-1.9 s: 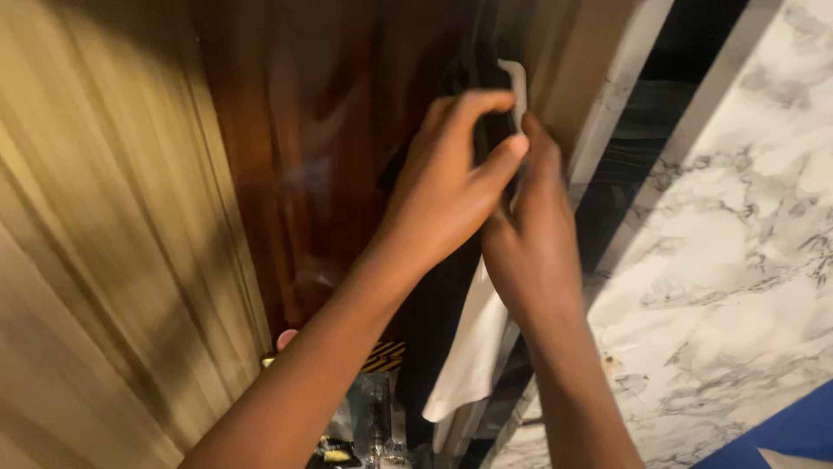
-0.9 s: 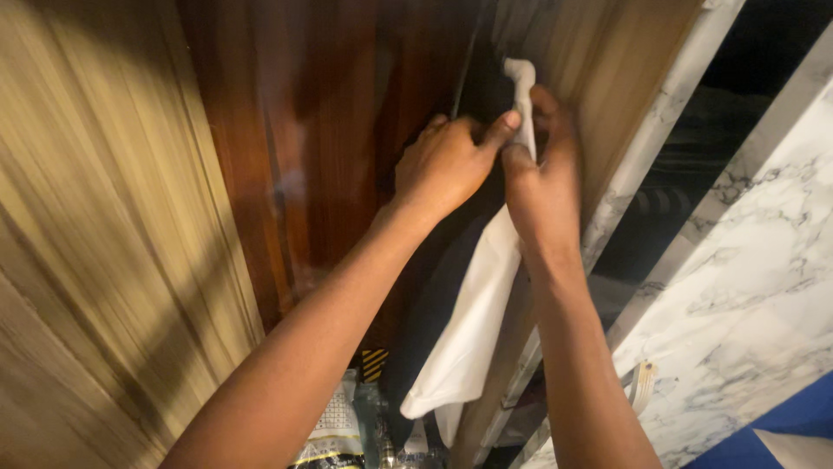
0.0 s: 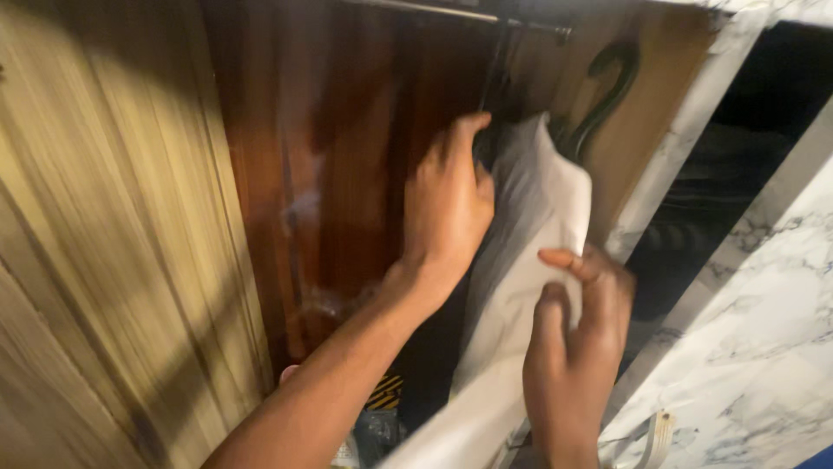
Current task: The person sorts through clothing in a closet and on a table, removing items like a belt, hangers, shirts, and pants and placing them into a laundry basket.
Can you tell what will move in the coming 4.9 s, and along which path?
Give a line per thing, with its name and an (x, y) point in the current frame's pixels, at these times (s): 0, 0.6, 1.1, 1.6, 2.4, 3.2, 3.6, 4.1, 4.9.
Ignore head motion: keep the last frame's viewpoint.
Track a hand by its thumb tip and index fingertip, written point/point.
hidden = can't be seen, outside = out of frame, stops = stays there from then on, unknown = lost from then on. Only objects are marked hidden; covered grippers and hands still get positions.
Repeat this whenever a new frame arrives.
white shirt on green hanger: (510, 280) (471, 314) (446, 332) (428, 340) (432, 334) outside outside outside outside
black polo shirt with hangers: (436, 332) (470, 331) (519, 386) (539, 396) (522, 390) hidden hidden hidden hidden
left hand: (478, 162)/(482, 108) (461, 112)/(485, 69) (460, 123)/(472, 94) (472, 102)/(486, 76) (378, 215)/(362, 226) unknown
right hand: (554, 292)/(548, 260) (552, 332)/(542, 303) (559, 363)/(547, 337) (554, 377)/(539, 357) (556, 398)/(548, 376) outside unknown

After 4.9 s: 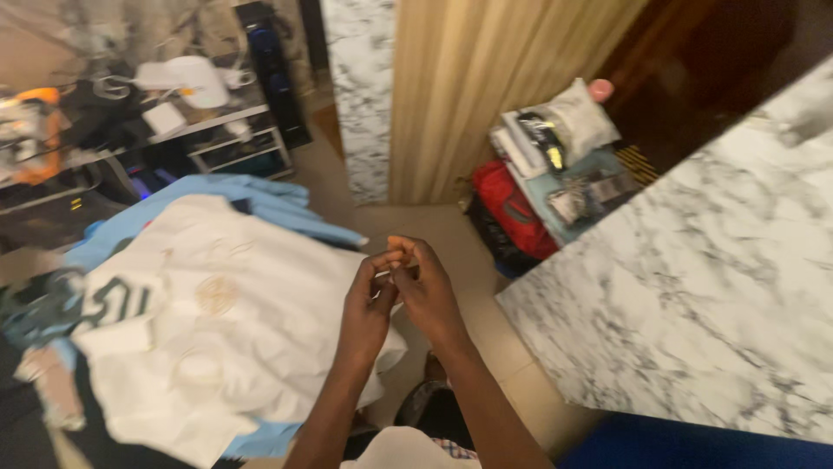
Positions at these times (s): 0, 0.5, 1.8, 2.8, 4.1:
stack of white 'New Design' clothing packets: (560, 130) (560, 130) (551, 121) (552, 145) (544, 150)
boxer shorts packs with teal cloth: (588, 195) (588, 195) (599, 181) (612, 178) (608, 190)
left hand: (395, 274)/(399, 253) (544, 194)/(545, 180) (543, 99)/(544, 81) (538, 124)/(531, 125) (531, 129)/(524, 139)
right hand: (395, 264)/(393, 240) (574, 208)/(569, 193) (583, 209)/(610, 211) (601, 191)/(591, 194) (605, 202)/(599, 204)

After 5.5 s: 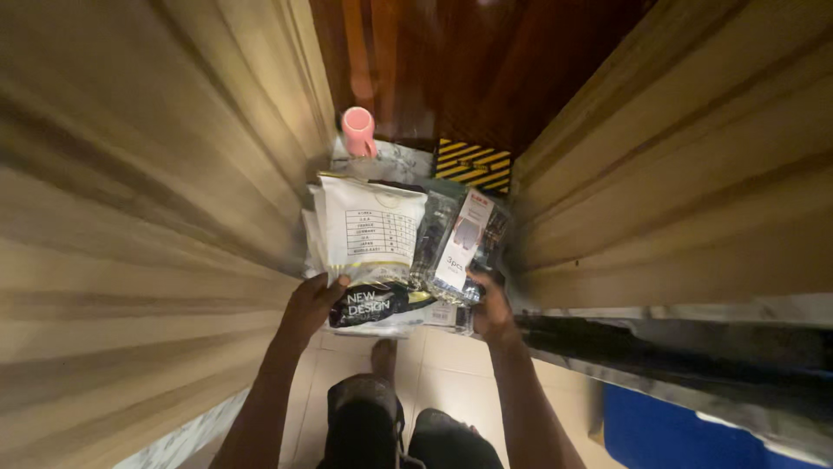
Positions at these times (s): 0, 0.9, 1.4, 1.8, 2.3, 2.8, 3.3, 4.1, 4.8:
stack of white 'New Design' clothing packets: (371, 248) outside outside outside outside outside outside outside outside
boxer shorts packs with teal cloth: (462, 248) outside outside outside outside hidden hidden hidden outside
left hand: (345, 280)/(341, 291) outside outside outside outside outside outside outside outside
right hand: (482, 275)/(462, 263) (365, 455)/(361, 391) outside outside outside outside outside outside outside

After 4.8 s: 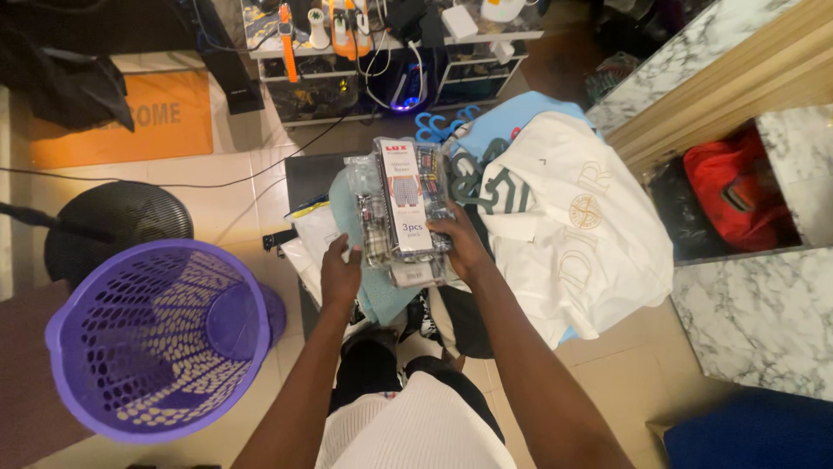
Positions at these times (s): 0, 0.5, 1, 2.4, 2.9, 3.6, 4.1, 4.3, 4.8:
boxer shorts packs with teal cloth: (404, 211) (393, 211) (372, 211) hidden hidden hidden hidden hidden hidden
marble-patterned closet door: (761, 319) (761, 319) (761, 319) (761, 319) (761, 319) outside outside outside outside
left hand: (356, 249)/(343, 237) (386, 258)/(377, 235) (456, 253)/(454, 224) outside outside outside outside outside outside
right hand: (432, 225)/(437, 201) (425, 229)/(427, 212) (501, 258)/(517, 234) outside outside outside outside outside outside

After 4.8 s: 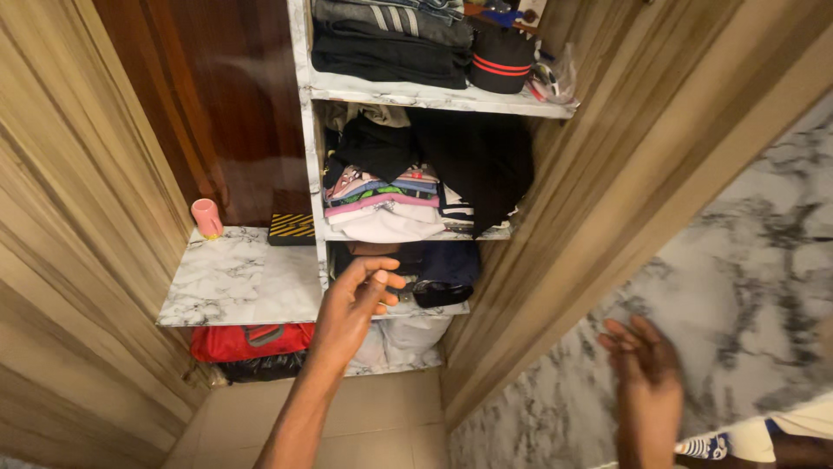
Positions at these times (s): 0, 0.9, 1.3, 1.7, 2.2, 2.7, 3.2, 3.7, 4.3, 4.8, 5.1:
marble-patterned closet door: (625, 208) (589, 196) (589, 196) (591, 189) (553, 189) (503, 172) (576, 2) stops
left hand: (384, 273)/(395, 266) (343, 223)/(355, 222) (346, 219)/(358, 218) (339, 217)/(352, 216) (341, 220)/(354, 218) (337, 224)/(347, 225) (332, 232)/(341, 230) (361, 75)/(358, 48) outside outside outside
right hand: (626, 343)/(634, 318) (615, 313)/(624, 302) (585, 289)/(600, 280) (578, 275)/(593, 274) (568, 264)/(584, 251) (533, 278)/(539, 265) (456, 272)/(457, 258) (424, 76)/(435, 39) (422, 68)/(423, 53) (422, 84)/(429, 69) (463, 71)/(458, 68)

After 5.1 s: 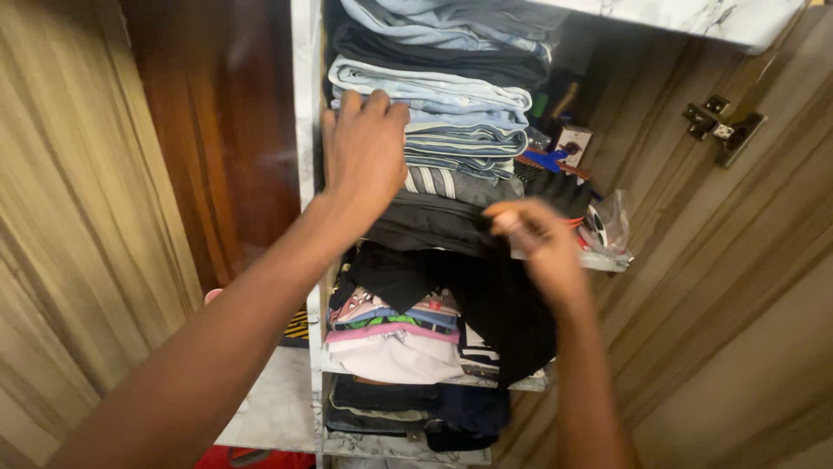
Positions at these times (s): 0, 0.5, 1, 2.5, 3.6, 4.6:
folded light blue jeans: (442, 23) (442, 23) hidden (445, 23) (453, 90) (290, 271)
folded black pants: (440, 60) (440, 60) (440, 60) (440, 60) hidden (485, 53)
left hand: (404, 142)/(405, 119) (529, 201)/(527, 148) (511, 147)/(518, 113) (369, 34)/(374, 34) (351, 114)/(368, 104) (290, 383)/(255, 310)
right hand: (502, 221)/(494, 216) (540, 162)/(527, 141) (536, 145)/(541, 128) (507, 78)/(531, 46) (586, 64)/(565, 57) (554, 103)/(583, 70)

